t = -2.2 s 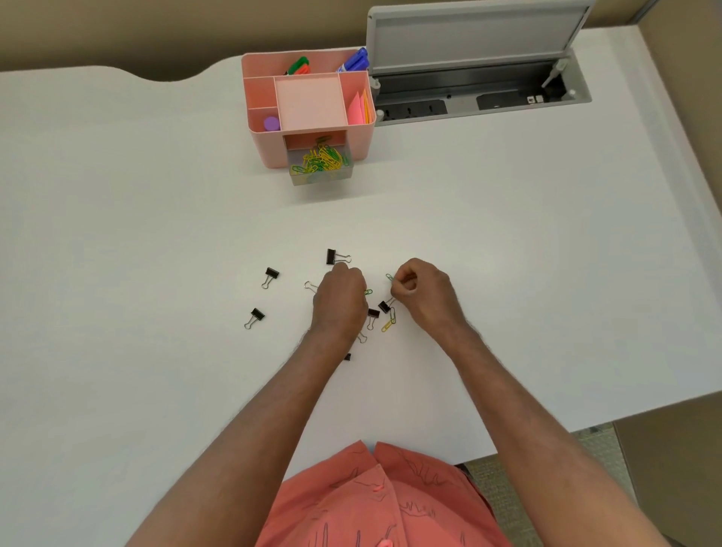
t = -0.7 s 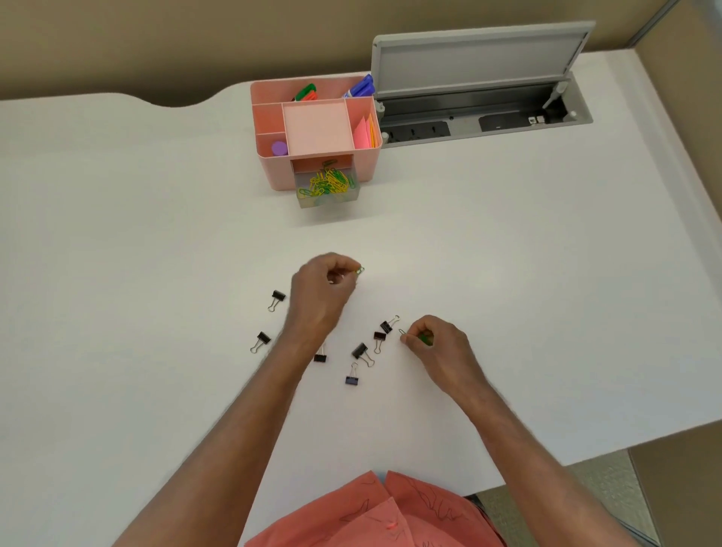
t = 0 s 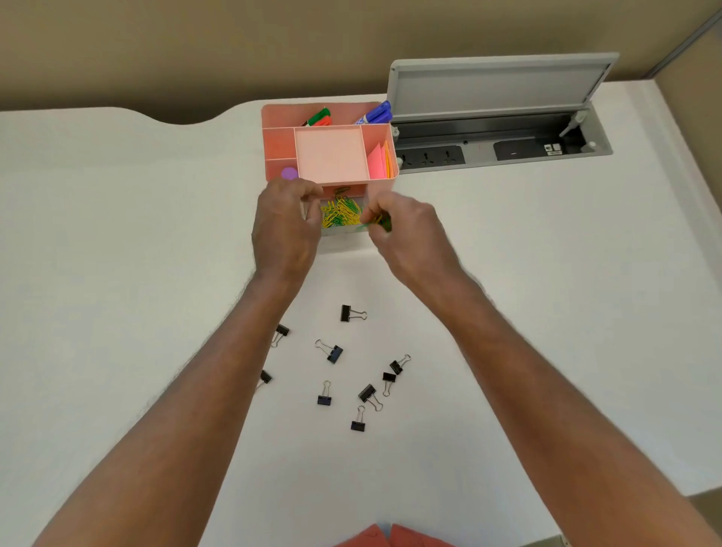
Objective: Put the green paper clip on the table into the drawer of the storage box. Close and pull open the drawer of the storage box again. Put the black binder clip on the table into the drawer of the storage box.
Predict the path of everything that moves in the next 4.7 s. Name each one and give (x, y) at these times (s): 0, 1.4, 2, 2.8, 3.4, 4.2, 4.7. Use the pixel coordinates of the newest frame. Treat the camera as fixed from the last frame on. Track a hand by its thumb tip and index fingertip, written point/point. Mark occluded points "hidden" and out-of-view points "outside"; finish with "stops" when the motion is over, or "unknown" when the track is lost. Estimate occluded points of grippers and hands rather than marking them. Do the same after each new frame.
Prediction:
clear drawer of paper clips: (342, 214) (333, 192) stops
clear gray plastic drawer: hidden (316, 206) (330, 211) (337, 231) stops
black binder clip: (264, 378) (264, 378) (264, 378) (264, 378) (267, 379) (279, 337) hidden
black binder clip: (349, 314) (349, 314) (349, 314) (349, 314) (355, 323) (359, 288) (362, 265)
black binder clip: (333, 352) (333, 352) (333, 352) (333, 352) (333, 352) (329, 358) (345, 265)
left hand: (312, 198)/(318, 189) (286, 179)/(271, 170) (286, 183)/(270, 172) (279, 223)/(268, 214) (273, 385)/(271, 362) (283, 338)/(279, 318) (274, 336)/(280, 331)
right hand: (378, 226)/(364, 221) (345, 204)/(337, 201) (338, 251)/(338, 208) (381, 290)/(373, 253) (362, 330)/(348, 320) (331, 371)/(329, 349) (354, 267)/(340, 251)

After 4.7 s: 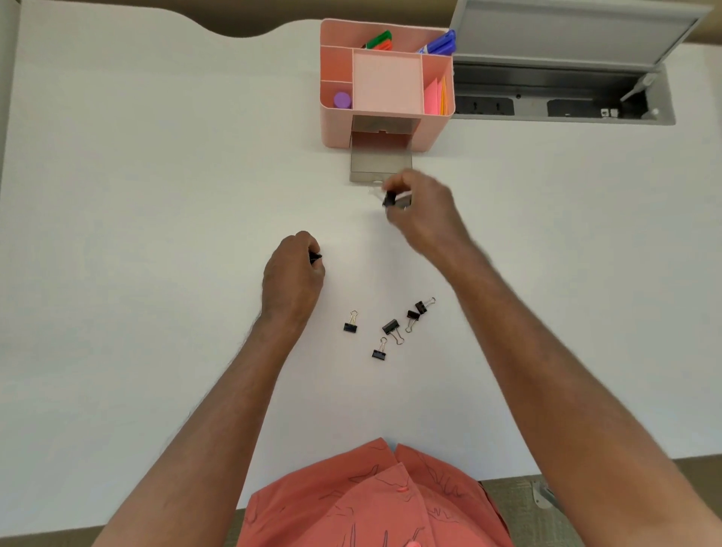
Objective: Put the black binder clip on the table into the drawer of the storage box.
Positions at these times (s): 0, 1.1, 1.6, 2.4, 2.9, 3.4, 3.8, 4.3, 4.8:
black binder clip: (391, 328) (391, 328) (391, 328) (393, 328) (386, 313) (350, 209) (379, 151) hidden hidden
black binder clip: (413, 317) (413, 317) (413, 317) (430, 311) (414, 226) (380, 163) hidden hidden hidden
black binder clip: (422, 306) (422, 306) (422, 306) (443, 310) (428, 220) (389, 156) hidden hidden hidden
left hand: (310, 261)/(316, 257) (370, 186)/(379, 166) (359, 337)/(362, 308) (377, 331)/(401, 318) (381, 312)/(389, 310) (355, 205)/(357, 198) (374, 153)/(380, 147) (382, 188)/(384, 178) (387, 362)/(385, 331)
right hand: (397, 202)/(385, 183) (440, 263)/(426, 254) (424, 335)/(404, 307) (435, 321)/(430, 314) (417, 232)/(416, 221) (397, 159)/(383, 151) (425, 194)/(414, 187) (416, 259)/(407, 244) (400, 290)/(408, 255)

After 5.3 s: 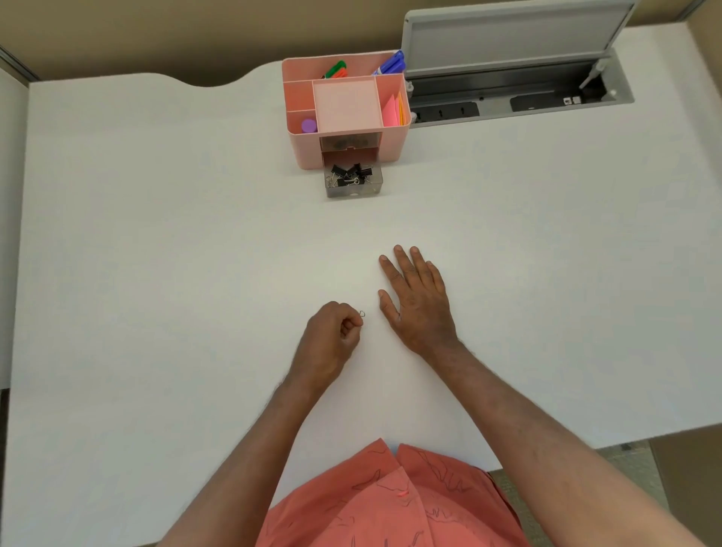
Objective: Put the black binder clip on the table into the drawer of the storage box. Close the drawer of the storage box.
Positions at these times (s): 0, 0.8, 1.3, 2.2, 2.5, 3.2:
clear gray plastic drawer: (353, 180) (353, 180) (353, 180) (353, 180) (353, 177) (352, 157)
black binder clip: (355, 319) (347, 262) (349, 164) hidden hidden hidden
left hand: (354, 328)/(359, 327) (355, 261)/(352, 258) (348, 165)/(351, 158) (297, 118)/(297, 120) stops
right hand: (387, 291)/(391, 257) (388, 289)/(391, 255) (389, 289)/(392, 255) (380, 271)/(380, 245) (375, 177)/(362, 185) (376, 140)/(358, 157)

